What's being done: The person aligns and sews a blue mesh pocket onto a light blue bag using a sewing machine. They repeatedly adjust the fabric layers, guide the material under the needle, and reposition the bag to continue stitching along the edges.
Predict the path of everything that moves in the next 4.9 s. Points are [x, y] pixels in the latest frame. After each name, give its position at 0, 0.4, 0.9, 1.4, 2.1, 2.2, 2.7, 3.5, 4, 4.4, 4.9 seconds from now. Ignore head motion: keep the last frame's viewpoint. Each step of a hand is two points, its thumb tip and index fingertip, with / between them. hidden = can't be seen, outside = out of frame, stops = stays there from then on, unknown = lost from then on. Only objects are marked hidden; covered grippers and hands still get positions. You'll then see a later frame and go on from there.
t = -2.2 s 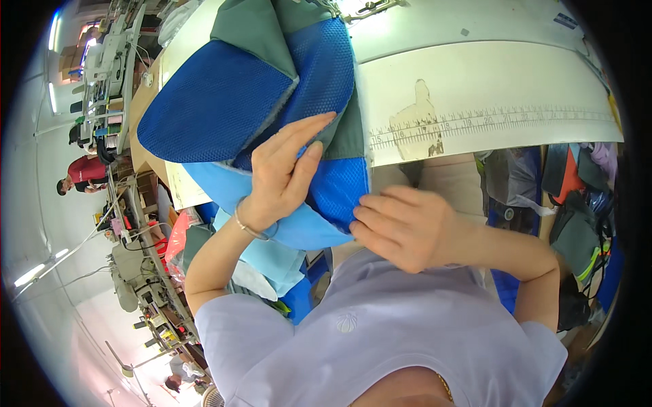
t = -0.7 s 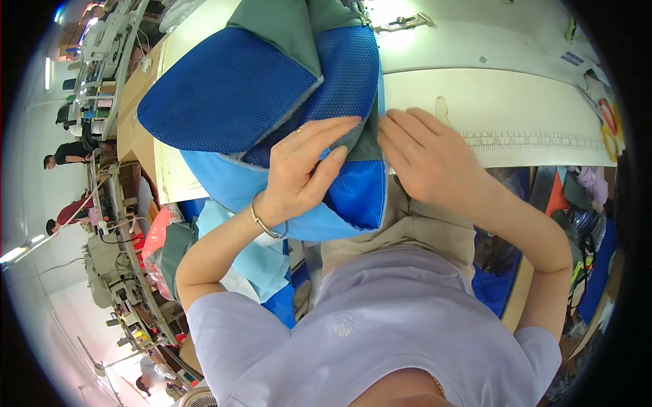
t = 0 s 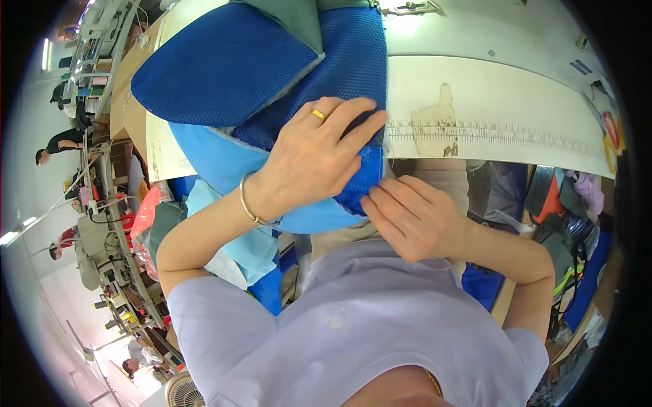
light blue bag with mesh pockets and green panels: [277, 100] [277, 92] [277, 70] [265, 46] [265, 39] [264, 41] [252, 32] [256, 40] [259, 37] [257, 40] [260, 44]
left hand: [346, 151]/[381, 115] [361, 164]/[386, 120] [369, 132]/[395, 84] [366, 61]/[384, 30] [346, 62]/[362, 44] [350, 69]/[362, 47] [332, 57]/[348, 42] [352, 48]/[362, 37] [339, 52]/[364, 44] [347, 49]/[367, 34] [337, 63]/[364, 47]
right hand: [382, 216]/[376, 198] [392, 225]/[380, 203] [402, 184]/[387, 161] [397, 111]/[381, 92] [392, 132]/[388, 118] [390, 134]/[388, 120] [376, 130]/[378, 123] [387, 134]/[387, 122] [388, 135]/[386, 121] [391, 131]/[386, 117] [398, 135]/[395, 121]

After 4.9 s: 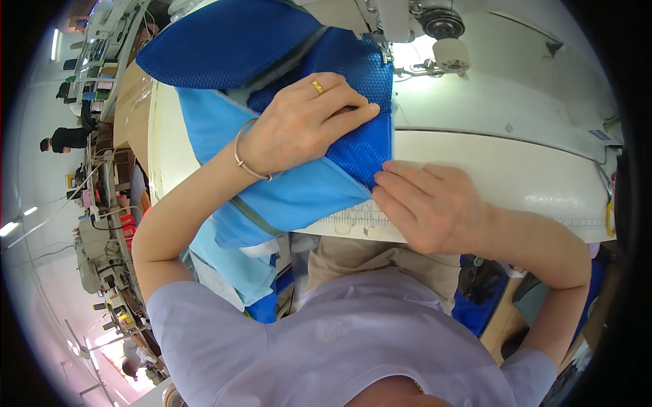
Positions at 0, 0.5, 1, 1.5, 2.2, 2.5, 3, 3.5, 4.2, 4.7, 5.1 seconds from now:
light blue bag with mesh pockets and green panels: [260, 100] [264, 101] [274, 111] [272, 92] [269, 83] [265, 76] [266, 65] [259, 74] [262, 70] [217, 149] [203, 168]
left hand: [342, 122]/[372, 108] [353, 116]/[381, 99] [357, 132]/[380, 109] [363, 94]/[383, 77] [356, 83]/[385, 76] [350, 82]/[386, 83] [349, 68]/[383, 70] [342, 74]/[384, 77] [348, 66]/[381, 64] [281, 149]/[302, 141] [266, 218]/[253, 197]
right hand: [396, 208]/[394, 195] [403, 204]/[398, 190] [407, 210]/[398, 192] [404, 171]/[396, 155] [406, 156]/[397, 140] [405, 150]/[397, 136] [452, 43]/[456, 29] [459, 26]/[463, 18] [451, 87]/[457, 92] [449, 105]/[451, 109] [416, 242]/[411, 246]

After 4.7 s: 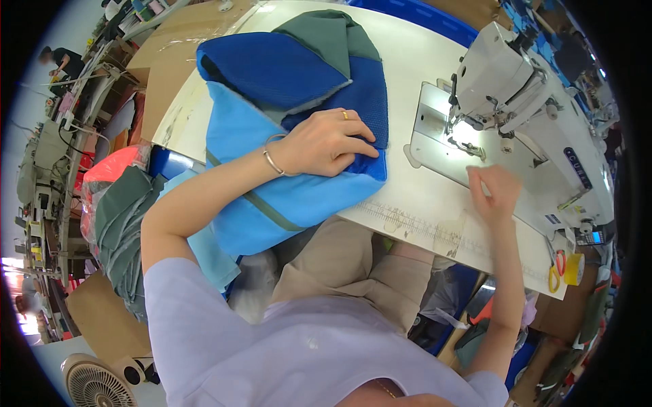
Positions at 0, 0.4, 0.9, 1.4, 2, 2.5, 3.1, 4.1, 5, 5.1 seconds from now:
light blue bag with mesh pockets and green panels: [290, 120] [281, 126] [277, 232] [373, 269] [164, 303] [292, 181] [323, 166] [348, 222] [314, 194] [320, 186]
left hand: [346, 152]/[370, 154] [310, 201]/[309, 176] [201, 233]/[231, 203] [196, 108]/[238, 92] [101, 307]/[145, 227] outside/[285, 22] [315, 97]/[304, 58] [133, 234]/[156, 155] [386, 155]/[411, 133] [397, 141]/[422, 124]
right hand: [469, 174]/[471, 176] [427, 258]/[429, 256] [408, 219]/[416, 187] [504, 149]/[468, 120] [339, 180]/[316, 138] [265, 254]/[261, 236] [376, 267]/[373, 257] [397, 203]/[453, 154] [335, 265]/[327, 259] [330, 276]/[326, 267]

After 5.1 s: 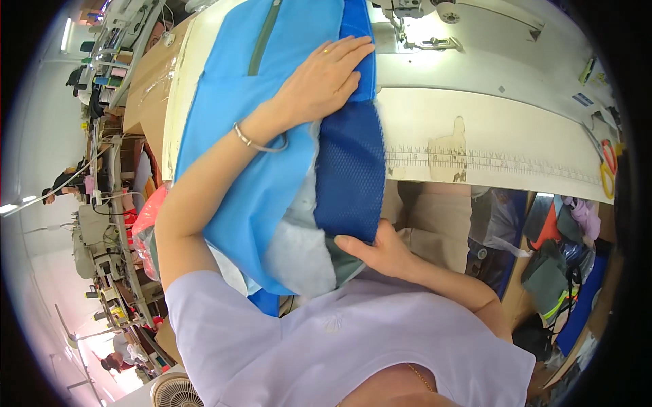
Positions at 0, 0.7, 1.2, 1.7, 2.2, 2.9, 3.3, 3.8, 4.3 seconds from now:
light blue bag with mesh pockets and green panels: [290, 158] [319, 124] [318, 129] [316, 132] [319, 138] [323, 127] [324, 126] [321, 131] [322, 146]
left hand: [355, 76]/[372, 46] [382, 36]/[372, 32] [369, 74]/[358, 66] [347, 96]/[345, 93] [383, 95]/[403, 91] [374, 91]/[382, 85] [376, 88]/[387, 80] [363, 88]/[388, 85] [355, 99]/[392, 103]
right hand: [336, 240]/[336, 231] [390, 195]/[385, 216] [377, 218]/[383, 218] [454, 149]/[454, 134] [441, 92]/[429, 75] [425, 100]/[418, 82] [412, 116]/[402, 97] [423, 154]/[419, 140] [439, 173]/[419, 157]

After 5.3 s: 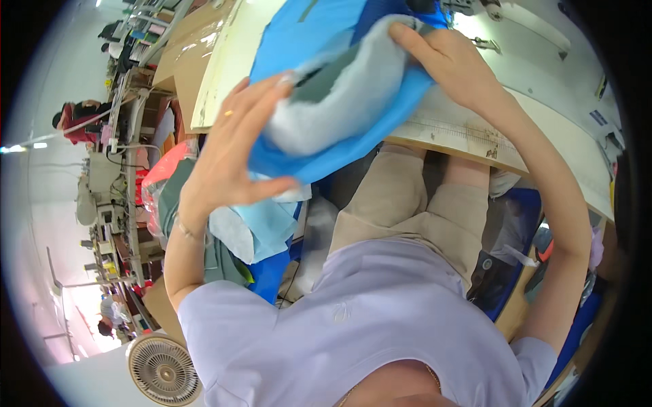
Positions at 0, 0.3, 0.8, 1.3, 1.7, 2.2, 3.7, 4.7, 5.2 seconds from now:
light blue bag with mesh pockets and green panels: [336, 81] [330, 89] [329, 96] [346, 96] [324, 86] [340, 94] [363, 94] [364, 90] [366, 89]
left hand: [288, 179]/[275, 77] [277, 96]/[289, 51] [240, 98]/[249, 94] [220, 97]/[236, 90] [199, 113]/[201, 104] [409, 41]/[429, 30] [437, 80]/[418, 68] [431, 76]/[417, 66] [431, 64]/[425, 56]
right hand: [391, 49]/[424, 70] [413, 167]/[415, 145] [363, 238]/[339, 199] [354, 289]/[311, 261] [412, 248]/[402, 237] [469, 102]/[463, 82] [464, 87]/[456, 66] [451, 95]/[447, 68] [448, 105]/[444, 83]

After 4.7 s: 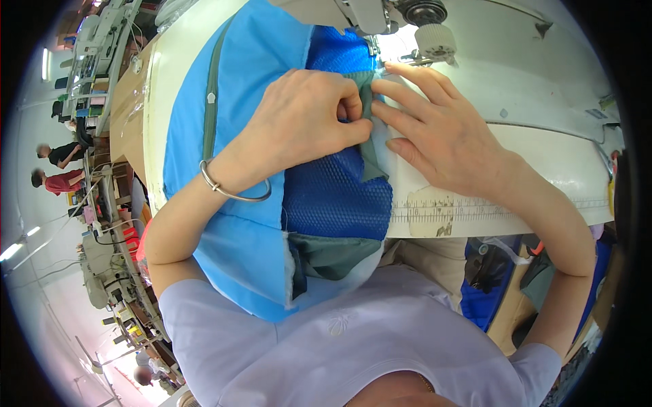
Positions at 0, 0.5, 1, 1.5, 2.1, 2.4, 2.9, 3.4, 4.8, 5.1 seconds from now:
light blue bag with mesh pockets and green panels: [280, 178] [279, 184] [282, 179] [281, 186] [285, 188] [284, 188] [283, 170] [285, 163] [283, 192] [278, 200]
left hand: [362, 124]/[341, 114] [356, 113]/[346, 105] [344, 111]/[366, 102] [336, 121]/[366, 111] [336, 124]/[365, 111] [342, 129]/[373, 117] [325, 100]/[330, 83] [342, 92]/[338, 85] [385, 126]/[391, 116] [367, 123]/[362, 106]
right hand: [392, 142]/[381, 108] [388, 159]/[379, 132] [411, 171]/[390, 156] [412, 173]/[398, 154] [415, 194]/[396, 178] [415, 186]/[398, 169] [406, 170]/[393, 154] [395, 160]/[391, 145] [404, 132]/[406, 124] [394, 141]/[385, 121]

